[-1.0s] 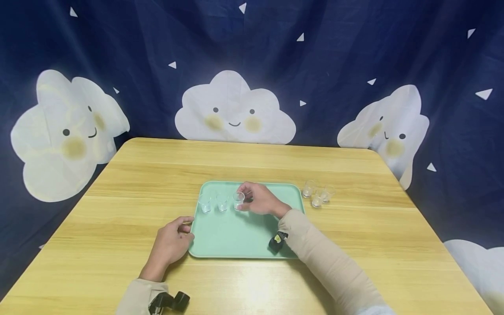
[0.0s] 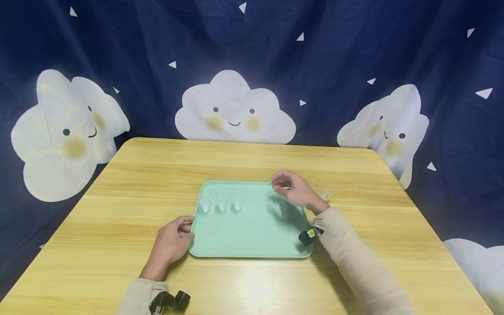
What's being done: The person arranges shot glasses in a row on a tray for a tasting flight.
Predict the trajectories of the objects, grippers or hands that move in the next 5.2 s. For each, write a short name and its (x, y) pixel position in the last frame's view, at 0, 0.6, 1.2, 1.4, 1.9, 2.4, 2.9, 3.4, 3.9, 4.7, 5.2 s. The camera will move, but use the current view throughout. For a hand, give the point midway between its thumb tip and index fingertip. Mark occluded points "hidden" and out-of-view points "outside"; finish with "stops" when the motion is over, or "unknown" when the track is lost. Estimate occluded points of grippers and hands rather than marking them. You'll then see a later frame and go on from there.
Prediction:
clear shot glass: (327, 194) (327, 194) (327, 194) (327, 194) (327, 194) (329, 193) (329, 194) (329, 193) (334, 190) (340, 182) (333, 179)
right hand: (272, 185) (313, 167) (340, 170) (340, 175) (331, 189) (326, 192) (326, 193) (326, 193) (331, 190) (337, 180) (330, 177)

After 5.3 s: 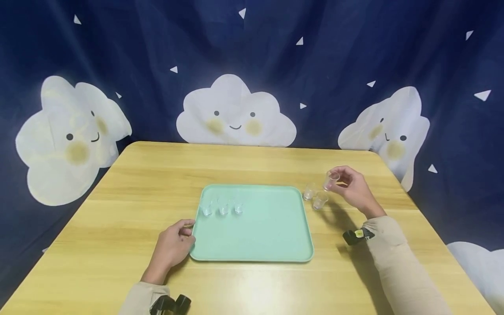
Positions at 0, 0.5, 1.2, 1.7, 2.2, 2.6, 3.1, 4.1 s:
clear shot glass: (331, 181) (320, 182) (301, 186) (286, 191) (274, 195) (267, 198) (260, 201) (256, 203)
right hand: (328, 179) (317, 180) (297, 184) (282, 189) (269, 195) (262, 199) (256, 202) (252, 204)

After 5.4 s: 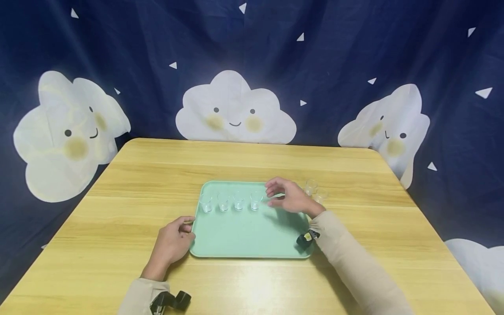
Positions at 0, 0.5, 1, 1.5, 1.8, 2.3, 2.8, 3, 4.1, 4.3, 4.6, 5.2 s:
clear shot glass: (319, 199) (319, 199) (319, 199) (319, 199) (320, 198) (320, 199) (319, 197) (318, 195) (300, 193) (296, 194) (288, 195) (277, 198)
right hand: (265, 196) (294, 190) (320, 185) (322, 192) (319, 196) (317, 197) (316, 196) (315, 195) (297, 192) (292, 193) (284, 194) (273, 197)

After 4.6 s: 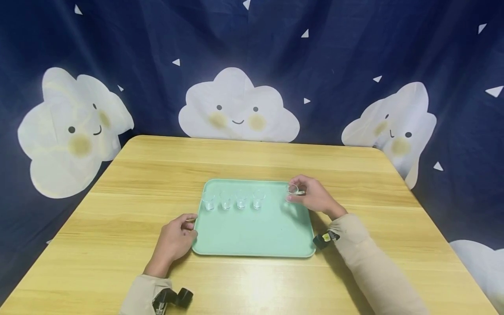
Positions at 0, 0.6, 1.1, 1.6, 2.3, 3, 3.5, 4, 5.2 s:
clear shot glass: (291, 194) (280, 197) (277, 199) (275, 200) stops
right hand: (287, 193) (276, 196) (272, 199) (271, 200) (277, 194) (305, 171) (314, 171) (310, 182) (310, 185)

